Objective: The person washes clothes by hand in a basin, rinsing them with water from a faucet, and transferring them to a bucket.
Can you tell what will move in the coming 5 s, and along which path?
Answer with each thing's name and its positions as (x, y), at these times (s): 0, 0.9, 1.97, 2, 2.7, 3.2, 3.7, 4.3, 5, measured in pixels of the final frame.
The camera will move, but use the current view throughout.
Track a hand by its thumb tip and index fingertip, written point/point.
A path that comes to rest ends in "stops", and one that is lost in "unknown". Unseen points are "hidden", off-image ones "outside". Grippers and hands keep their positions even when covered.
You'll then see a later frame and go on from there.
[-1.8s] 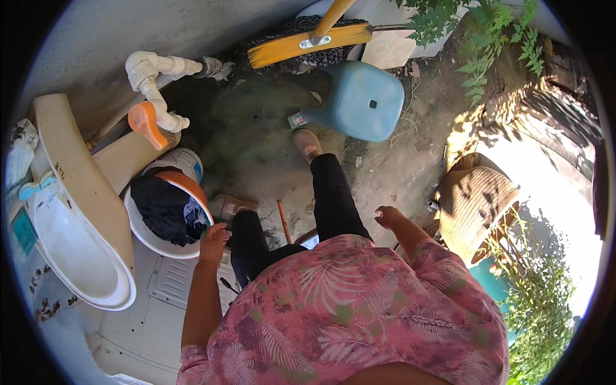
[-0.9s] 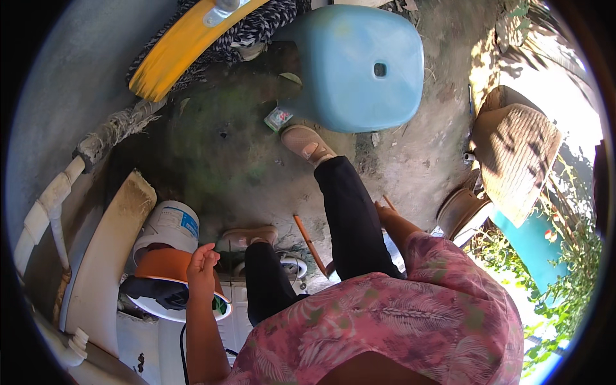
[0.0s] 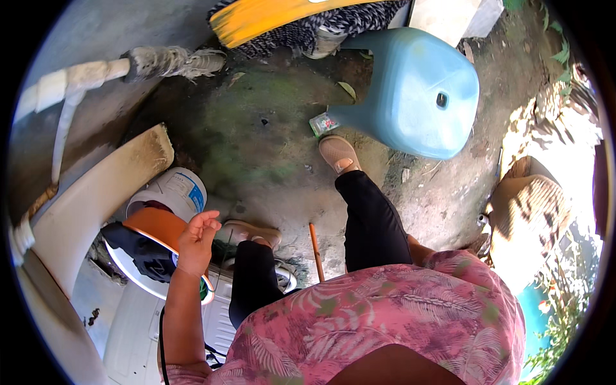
blue plastic stool: (420, 94) (420, 94) (415, 74) (412, 73) (356, 135) (244, 149) (204, 213) stops
left hand: (213, 223)/(216, 214) (274, 316)/(267, 319) (197, 302)/(193, 297) (197, 299)/(193, 293) (197, 290)/(192, 281) (209, 259)/(205, 248) (171, 256)/(166, 244) (123, 184)/(129, 166) (126, 150)/(138, 118)
right hand: (393, 240)/(398, 240) (398, 208)/(410, 209) (455, 101)/(440, 96) (455, 98)/(440, 96) (434, 112)/(412, 109) (303, 89)/(290, 102) (97, 98)/(94, 8) unknown

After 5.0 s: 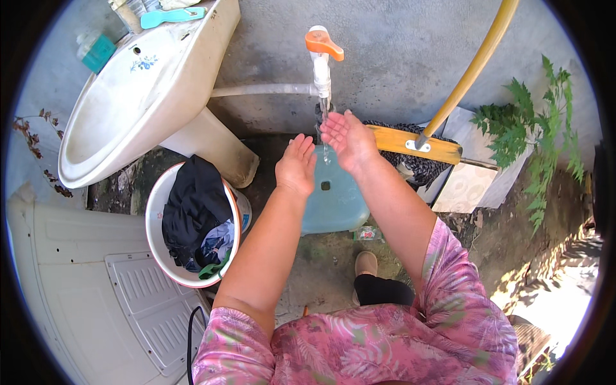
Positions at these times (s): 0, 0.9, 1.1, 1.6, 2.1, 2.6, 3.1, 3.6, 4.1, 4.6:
blue plastic stool: (332, 195) (332, 195) (332, 195) (332, 184) (331, 181) (332, 184) (331, 180) (326, 183) (326, 189) (331, 188)
orange faucet handle: (323, 44) (323, 44) (323, 44) (323, 44) (323, 44) (323, 44) (323, 44) (323, 44) (338, 52) (330, 49)
left hand: (292, 139)/(304, 134) (319, 136)/(337, 140) (294, 167)/(291, 160) (281, 203)/(279, 205) (270, 200)/(285, 204) (285, 196)/(278, 197) (300, 200)/(281, 187) (301, 197)/(281, 183) (312, 227)/(299, 206) (299, 210)/(280, 201)
right hand: (349, 107)/(332, 111) (328, 132)/(315, 133) (327, 159)/(324, 158) (288, 183)/(288, 161) (292, 214)/(290, 192) (304, 172)/(310, 150) (340, 196)/(343, 171) (324, 199)/(317, 180) (339, 83)/(344, 41) (358, 173)/(373, 157)

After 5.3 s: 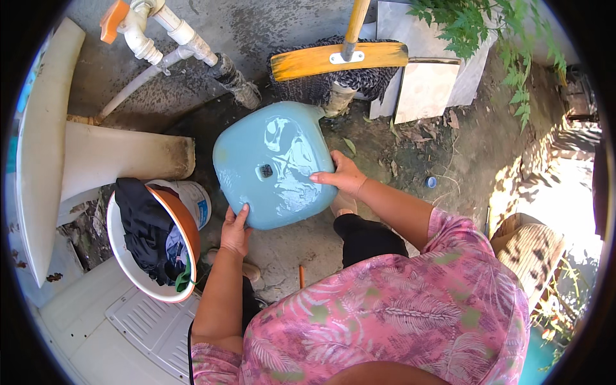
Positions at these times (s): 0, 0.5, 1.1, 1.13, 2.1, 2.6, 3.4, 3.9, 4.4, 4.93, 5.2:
blue plastic stool: (273, 167) (322, 165) (412, 151) (411, 149) (353, 158) (245, 177) (226, 186) (226, 186) (226, 186) hidden hidden
white and orange basin: (153, 243) (153, 243) (153, 243) (153, 243) (159, 233) (163, 231) (164, 230) (167, 242) (186, 229) (256, 167) (251, 175)
left hand: (245, 204)/(240, 198) (288, 205)/(272, 185) (171, 226)/(158, 219) (161, 236)/(147, 231) (176, 281)/(179, 281) (184, 278)/(185, 279) (180, 285)/(175, 281) (185, 299)/(169, 287) (197, 292)/(185, 282) (265, 258)/(252, 243) (236, 263)/(232, 248)
right hand: (314, 178)/(323, 160) (378, 161)/(364, 161) (460, 160)/(441, 152) (461, 159)/(442, 152) (421, 132)/(398, 134) (310, 117)/(296, 131) (205, 219)/(206, 186) (198, 228)/(193, 209) (235, 215)/(228, 191) (342, 160)/(328, 132) (339, 162)/(324, 135)

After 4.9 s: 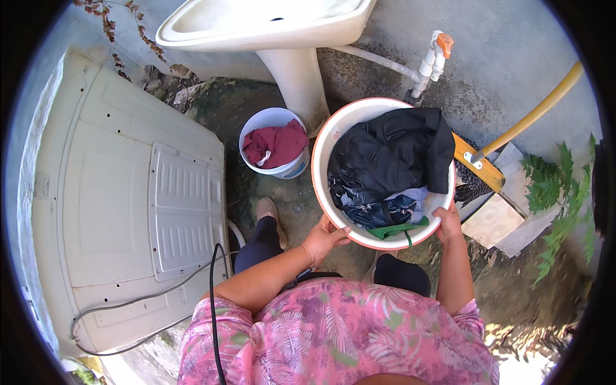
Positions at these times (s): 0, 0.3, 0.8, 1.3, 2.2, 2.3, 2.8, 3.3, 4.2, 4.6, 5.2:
bundle of dark clothes: (388, 164) (388, 164) (383, 170) (369, 188) (363, 189) (365, 192) (371, 191) (364, 187) (377, 192) (370, 188) (382, 191)
left hand: (347, 228)/(342, 214) (326, 214)/(327, 204) (304, 210)/(302, 202) (353, 165)/(349, 139) (361, 159)/(355, 159) (357, 151)/(350, 156) (358, 200)/(353, 167) (354, 174)/(352, 164) (367, 195)/(357, 168) (364, 178)/(353, 169) (360, 162)/(352, 181)
right hand: (433, 211)/(436, 191) (430, 212)/(431, 191) (426, 181)/(453, 153) (370, 220)/(360, 199) (373, 167)/(378, 163) (376, 160)/(380, 164) (390, 213)/(395, 200) (379, 184)/(376, 168) (381, 203)/(395, 173) (381, 176)/(385, 170) (388, 197)/(396, 207)

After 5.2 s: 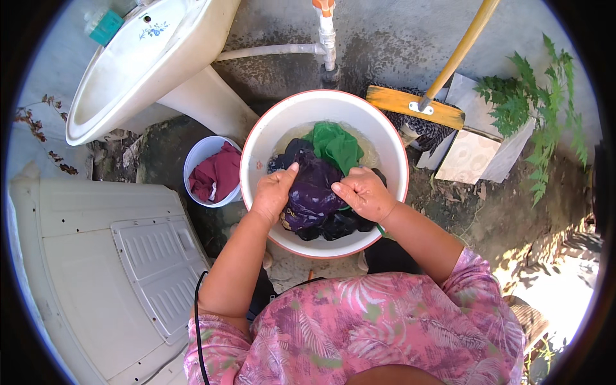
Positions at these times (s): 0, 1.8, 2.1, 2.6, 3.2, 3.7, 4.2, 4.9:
green cloth with straps: (336, 145) (343, 100) (338, 113) (324, 153) (311, 156) (318, 86) (319, 140) (328, 145)
bundle of dark clothes: (320, 193) (321, 196) (329, 202) stops
left hand: (294, 165)/(295, 186) (292, 233)/(289, 223) (292, 173)/(286, 162) (319, 191)/(298, 162) (291, 143)/(306, 146) (248, 62)/(270, 58) (315, 168)/(302, 139) (311, 151)/(297, 138)
right hand: (334, 192)/(349, 196) (361, 37)/(362, 39) (356, 61)/(355, 61) (327, 175)/(333, 151) (303, 154)/(313, 150) (330, 41)/(326, 65) (326, 171)/(325, 140) (335, 128)/(337, 128)

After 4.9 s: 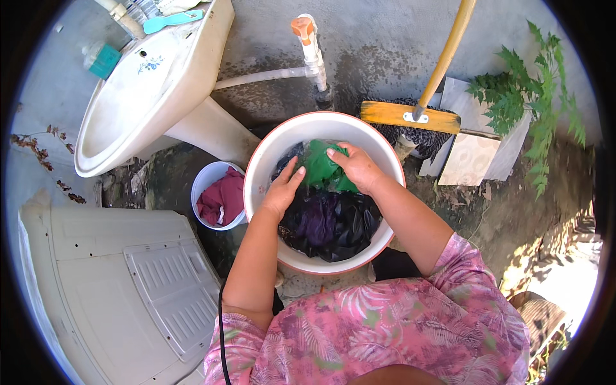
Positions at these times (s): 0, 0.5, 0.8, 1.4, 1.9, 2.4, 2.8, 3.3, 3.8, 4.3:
green cloth with straps: (324, 166) (302, 150) (329, 160) (321, 168) (102, 57) (129, 120) (129, 120) (129, 120) (133, 120) (154, 128)
bundle of dark clothes: (327, 218) (327, 218) (327, 218) (327, 218) (327, 218) (320, 200) (319, 203) (324, 208) stops
left hand: (308, 173)/(295, 160) (270, 148)/(287, 134) (311, 165)/(285, 148) (303, 141)/(310, 146) (57, 60)/(89, 43) (112, 102)/(101, 97) (296, 204)/(280, 183) (300, 192)/(292, 198) (192, 145)/(199, 139) (76, 82)/(128, 66)
right hand: (329, 149)/(332, 147) (330, 133)/(331, 128) (352, 140)/(337, 141) (322, 165)/(318, 155) (346, 177)/(336, 158) (345, 185)/(351, 156) (331, 193)/(331, 172) (340, 170)/(348, 167) (369, 173)/(369, 150) (359, 148)/(364, 142)

